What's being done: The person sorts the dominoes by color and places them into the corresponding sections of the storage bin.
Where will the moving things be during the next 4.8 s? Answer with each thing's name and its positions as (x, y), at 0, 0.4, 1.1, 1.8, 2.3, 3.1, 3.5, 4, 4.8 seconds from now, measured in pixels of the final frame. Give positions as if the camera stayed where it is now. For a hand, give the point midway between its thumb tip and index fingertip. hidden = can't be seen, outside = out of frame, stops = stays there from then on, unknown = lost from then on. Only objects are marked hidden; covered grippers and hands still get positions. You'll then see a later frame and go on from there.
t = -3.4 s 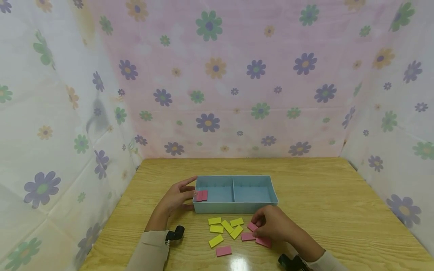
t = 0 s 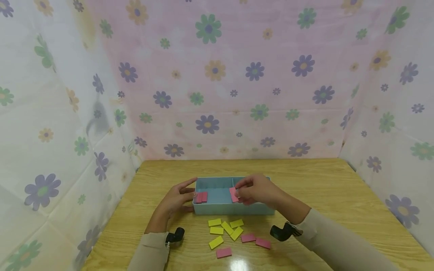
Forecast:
pink domino: (234, 195) (225, 190) (217, 189) (211, 189) (210, 191) (210, 197) stops
right hand: (239, 192) (230, 188) (221, 187) (215, 188) (214, 189) (211, 186) stops

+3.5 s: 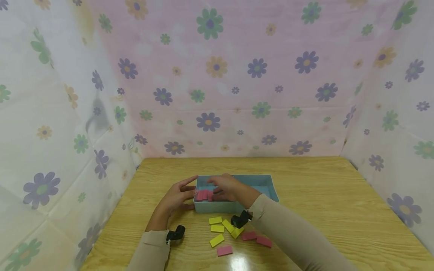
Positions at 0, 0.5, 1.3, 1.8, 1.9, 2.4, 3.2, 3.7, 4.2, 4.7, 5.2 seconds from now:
right hand: (211, 183) (210, 185) (211, 184) (219, 180) (222, 180) (231, 184) (247, 195) (258, 206) (267, 219) (270, 225) (267, 231)

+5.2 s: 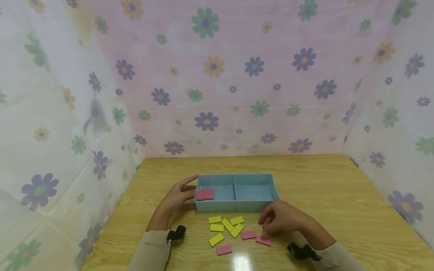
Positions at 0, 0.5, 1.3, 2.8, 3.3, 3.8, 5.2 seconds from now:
pink domino: (264, 240) (263, 240) (263, 234) (263, 230) (262, 228) (263, 226) (255, 214)
right hand: (266, 230) (266, 234) (267, 234) (265, 231) (264, 228) (264, 224) (258, 210)

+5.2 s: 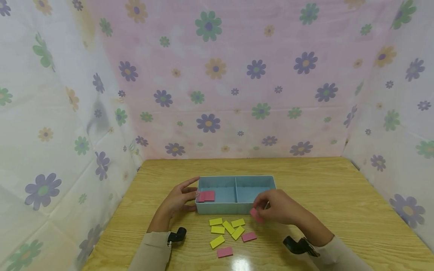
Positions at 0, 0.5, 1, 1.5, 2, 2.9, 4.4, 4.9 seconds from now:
pink domino: (256, 216) (250, 209) (244, 201) (235, 194) (228, 191) (221, 190) (216, 195) (218, 196)
right hand: (260, 212) (254, 205) (247, 198) (239, 191) (231, 189) (223, 188) (222, 190) (220, 190)

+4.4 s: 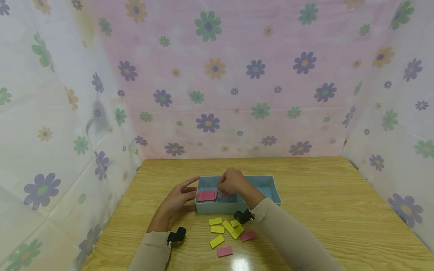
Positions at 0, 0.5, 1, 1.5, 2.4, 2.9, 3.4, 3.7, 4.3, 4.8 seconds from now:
right hand: (222, 189) (219, 189) (215, 180) (214, 177) (206, 189) (216, 184) (234, 194) (240, 201) (246, 217) (248, 229)

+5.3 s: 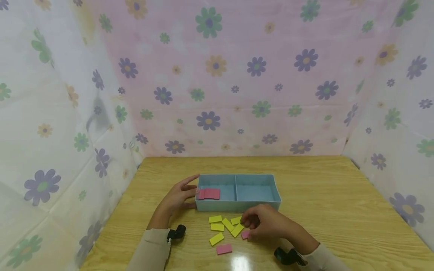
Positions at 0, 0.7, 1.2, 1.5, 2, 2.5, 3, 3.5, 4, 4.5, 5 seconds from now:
pink domino: (248, 234) (250, 233) (252, 231) (251, 231) (250, 229) (245, 222) (238, 206) (232, 194) (228, 190) stops
right hand: (248, 232) (251, 231) (252, 230) (251, 231) (250, 231) (246, 222) (241, 203) (236, 190) (232, 187) stops

